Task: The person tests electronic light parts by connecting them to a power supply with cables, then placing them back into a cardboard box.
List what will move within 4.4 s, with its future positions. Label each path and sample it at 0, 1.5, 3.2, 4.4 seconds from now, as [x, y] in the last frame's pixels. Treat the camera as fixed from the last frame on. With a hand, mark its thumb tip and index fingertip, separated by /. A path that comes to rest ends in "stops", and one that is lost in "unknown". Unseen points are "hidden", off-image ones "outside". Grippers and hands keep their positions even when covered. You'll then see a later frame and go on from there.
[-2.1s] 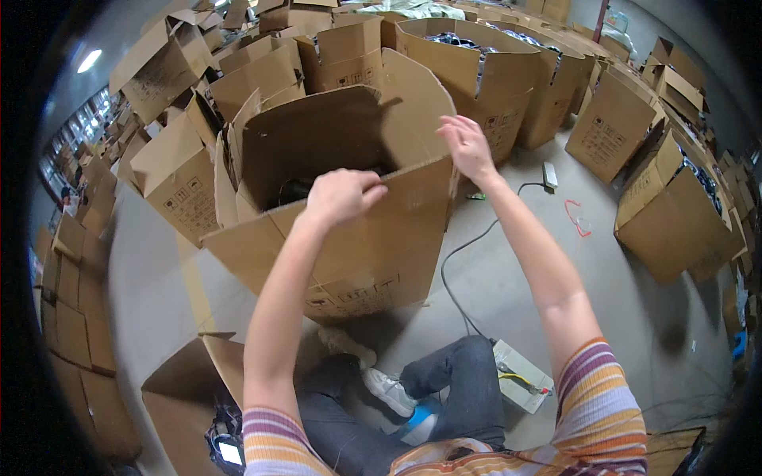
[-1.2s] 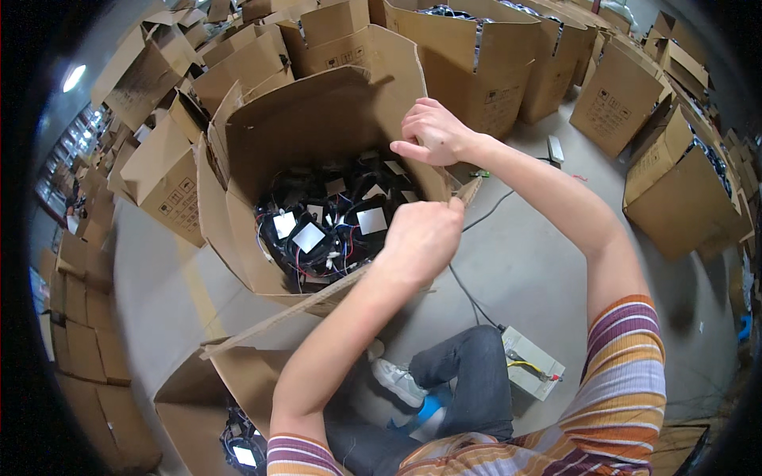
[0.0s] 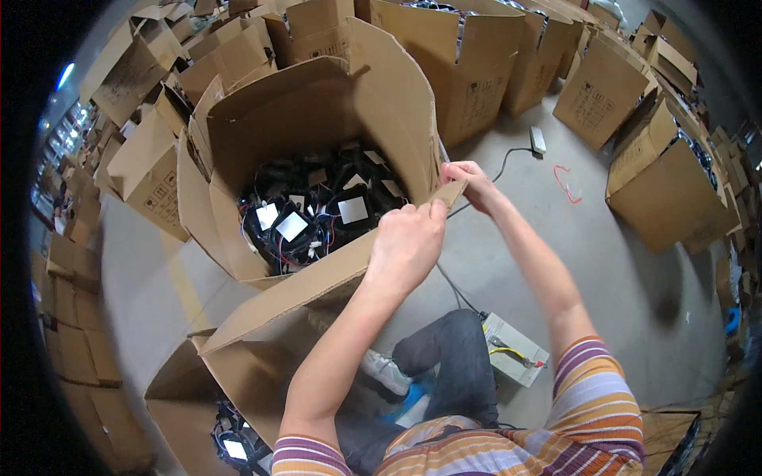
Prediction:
left hand: [431, 227]/[433, 213] [415, 137]/[392, 147] [417, 142]/[401, 144] [390, 305]/[383, 300]
right hand: [438, 175]/[441, 190] [434, 160]/[439, 170] [428, 210]/[422, 204] [443, 202]/[457, 180]

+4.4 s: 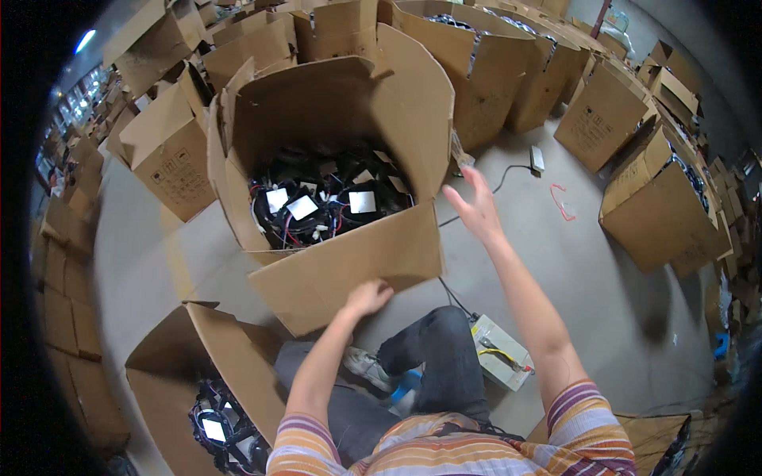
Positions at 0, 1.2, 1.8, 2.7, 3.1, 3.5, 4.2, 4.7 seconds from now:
large cardboard box of light parts: [339, 184] [334, 164] [332, 174] [288, 168] [277, 166] [288, 174] [321, 185] [321, 191]
left hand: [390, 291]/[383, 287] [402, 141]/[400, 133] [455, 176]/[449, 166] [224, 214]/[232, 209] [236, 208]/[246, 198] [281, 289]/[286, 294] [268, 227]/[267, 239] [252, 231]/[249, 237]
right hand: [454, 190]/[468, 173] [452, 114]/[443, 117] [447, 267]/[441, 263] [279, 135]/[280, 127] [201, 160]/[203, 164] [221, 261]/[224, 259] [428, 166]/[439, 176] [431, 178]/[438, 182]

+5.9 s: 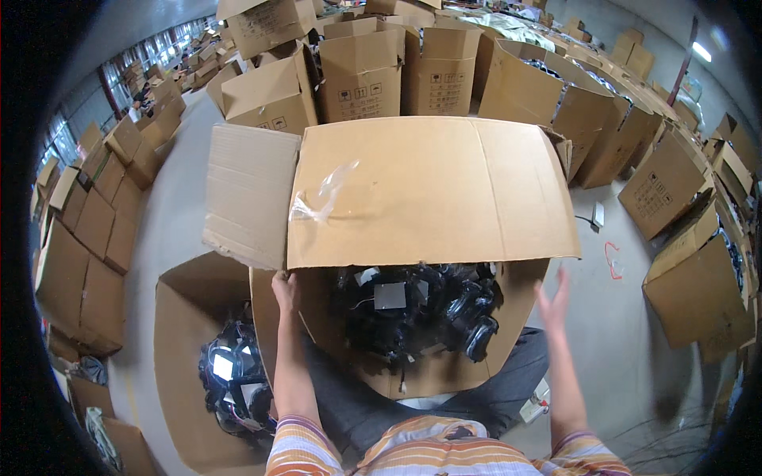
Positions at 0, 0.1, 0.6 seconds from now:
large cardboard box of light parts: [417, 256] [422, 202] outside
left hand: [296, 271]/[295, 277] [289, 241]/[288, 247] outside/[449, 11]
right hand: [538, 288]/[560, 271] [558, 189]/[584, 163] outside

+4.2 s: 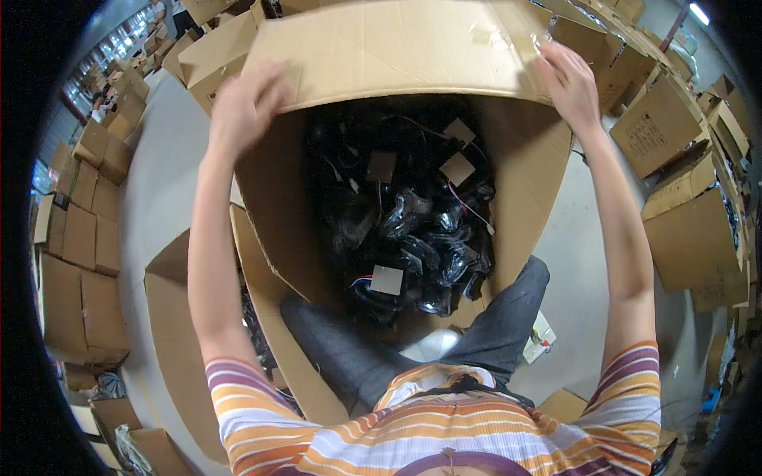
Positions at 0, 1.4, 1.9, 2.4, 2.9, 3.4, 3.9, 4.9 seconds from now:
large cardboard box of light parts: [399, 190] hidden hidden [394, 211] stops
test cable with white plug: [539, 342] [539, 342] [516, 342] [536, 333] [515, 340] [499, 348] [469, 347] [453, 360]
black headlight with wires and white connectors: [386, 286] [386, 286] [386, 286] [386, 286] [386, 286] [386, 286] [372, 271] [403, 323]
right hand: [539, 66]/[545, 46] [592, 385]/[589, 382] [522, 340]/[518, 346] [539, 330]/[537, 330] [489, 372]/[493, 353] [515, 336]/[508, 332] [466, 350]/[463, 350] [453, 358]/[454, 356]

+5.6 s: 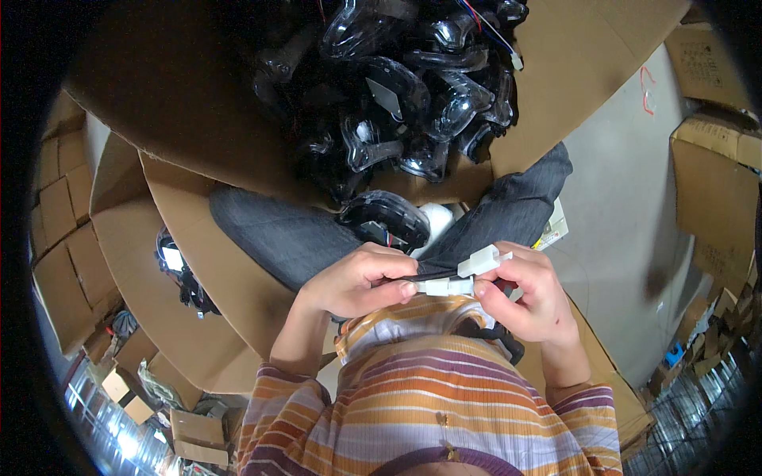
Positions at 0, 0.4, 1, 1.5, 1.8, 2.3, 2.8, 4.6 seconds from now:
test cable with white plug: [470, 287] [479, 279] [465, 299] [480, 298] [476, 303] [458, 313] [450, 322] [466, 302]
black headlight with wires and white connectors: [383, 223] [399, 225] [392, 223] [382, 218] [380, 222] [368, 227] [376, 223] hidden
black headlight with wires and white connectors: hidden hidden hidden hidden hidden hidden [331, 161] [317, 151]
left hand: [416, 291]/[400, 295] [428, 284]/[421, 290] [411, 290]/[416, 291] [413, 295]/[415, 289] [391, 302]/[396, 282] [374, 320]/[377, 304] [373, 332]/[379, 330] [313, 175]/[301, 148]
right hand: [478, 287]/[483, 287] [492, 283]/[497, 280] [470, 303]/[470, 299] [461, 302]/[467, 298] [482, 307]/[484, 302] [469, 316]/[468, 308] [457, 321]/[457, 310] [474, 304]/[478, 299]

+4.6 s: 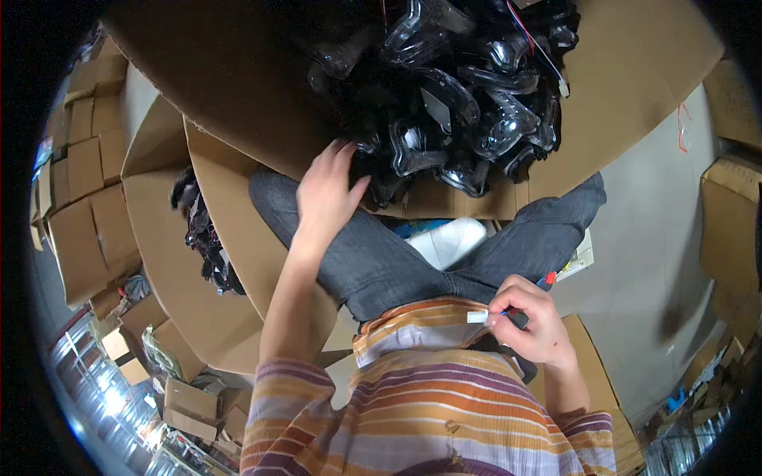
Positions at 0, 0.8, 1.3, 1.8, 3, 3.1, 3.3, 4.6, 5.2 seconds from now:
test cable with white plug: [486, 317] [472, 299] [475, 300] hidden [497, 307] [497, 305] [498, 304] [491, 283] [520, 327]
black headlight with wires and white connectors: [363, 155] [333, 144] [386, 170] [410, 197] [441, 209] [445, 209] [465, 227] [444, 208] [453, 212]
left hand: [353, 177]/[345, 150] [301, 160]/[303, 129] [382, 176]/[375, 149] [432, 206]/[432, 199] [457, 252]/[476, 219] [456, 255]/[477, 219] [465, 285]/[491, 247] [453, 279]/[484, 241] [440, 288]/[450, 282]
right hand: [493, 320]/[498, 315] [479, 304]/[484, 298] [480, 305]/[485, 301] unknown

